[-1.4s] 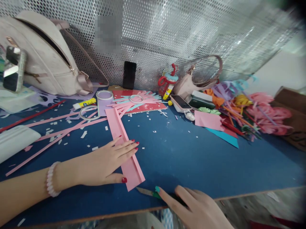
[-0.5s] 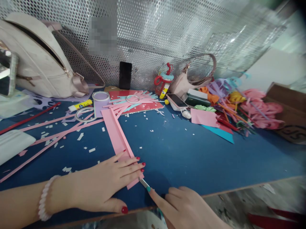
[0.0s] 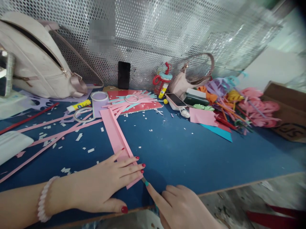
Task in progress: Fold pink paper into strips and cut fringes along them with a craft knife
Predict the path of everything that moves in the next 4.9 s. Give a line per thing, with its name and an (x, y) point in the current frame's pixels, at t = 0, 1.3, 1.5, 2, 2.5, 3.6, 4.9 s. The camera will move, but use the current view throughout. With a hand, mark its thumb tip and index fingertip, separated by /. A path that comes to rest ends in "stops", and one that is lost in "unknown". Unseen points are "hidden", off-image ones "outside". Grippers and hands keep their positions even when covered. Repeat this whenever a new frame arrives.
wide pink paper strip: (120, 144) (127, 153) stops
green craft knife: (150, 190) (152, 212) (153, 206) (157, 200) (156, 195) (148, 177) (146, 165)
left hand: (127, 213)/(144, 177) (128, 196)/(140, 165) (127, 194)/(141, 165) outside/(146, 192) outside/(144, 195) outside/(145, 195) (118, 203)/(137, 169)
right hand: (161, 203)/(148, 188) (169, 224)/(151, 211) (169, 223)/(150, 204) (173, 217)/(154, 199) (172, 214)/(154, 196) (161, 189)/(145, 176) (156, 171)/(142, 162)

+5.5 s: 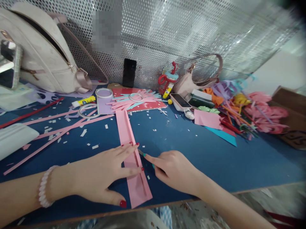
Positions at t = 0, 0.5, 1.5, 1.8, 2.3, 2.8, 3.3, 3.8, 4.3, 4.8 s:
wide pink paper strip: (131, 155) (133, 162) (134, 161) (134, 161) (134, 162) (134, 161) (134, 163) (134, 163) (133, 158) (134, 158)
green craft knife: (148, 159) (150, 163) (146, 150) (148, 152) (148, 152) (144, 146) (142, 143) (139, 136) (141, 137) (137, 133)
left hand: (120, 208)/(142, 172) (126, 183)/(141, 158) (128, 194)/(141, 161) (133, 198)/(142, 159) (124, 159)/(135, 142) (123, 158)/(134, 142) (122, 158)/(133, 142) (123, 159)/(134, 142) (125, 144)/(132, 126) (122, 142)/(129, 124)
right hand: (158, 165)/(144, 156) (161, 171)/(145, 161) (154, 155)/(142, 149) (157, 158)/(144, 151) (155, 156)/(143, 150) (151, 150)/(140, 144) (148, 145)/(138, 140) (145, 140)/(136, 135) (146, 141)/(135, 135) (141, 136)/(132, 131)

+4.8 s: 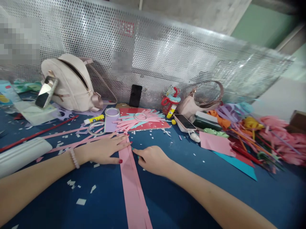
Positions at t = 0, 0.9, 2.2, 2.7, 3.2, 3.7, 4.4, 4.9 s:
wide pink paper strip: (132, 182) (132, 181) (141, 182) (143, 184) (144, 184) (144, 183) (136, 171) (136, 171)
green craft knife: (137, 154) (137, 146) (136, 149) (136, 147) (140, 143) (149, 142) stops
narrow pink paper strip: hidden hidden hidden hidden (171, 211) (163, 174) (146, 138) (133, 118)
left hand: (122, 162)/(132, 143) (124, 162)/(130, 143) (121, 158)/(126, 141) (121, 158)/(126, 141) (122, 156)/(126, 142) (121, 145)/(119, 146) (116, 131)/(117, 134) (127, 121)/(126, 119)
right hand: (141, 157)/(133, 151) (140, 148)/(133, 145) (138, 149)/(130, 145) (138, 148)/(130, 144) (141, 145)/(134, 141) (133, 157)/(136, 152) (150, 141)/(143, 142) (143, 114)/(144, 112)

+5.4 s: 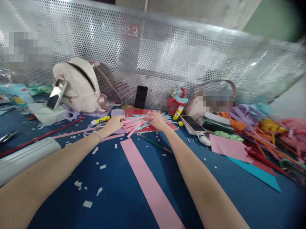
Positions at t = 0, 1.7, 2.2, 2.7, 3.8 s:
wide pink paper strip: (149, 184) (149, 184) (149, 184) (149, 184) (138, 176)
green craft knife: (157, 144) (157, 144) (157, 144) (173, 151) (181, 143)
right hand: (148, 121)/(148, 119) (147, 122)/(146, 119) (148, 133)/(153, 134) (172, 151)/(173, 151) (155, 176)/(154, 176)

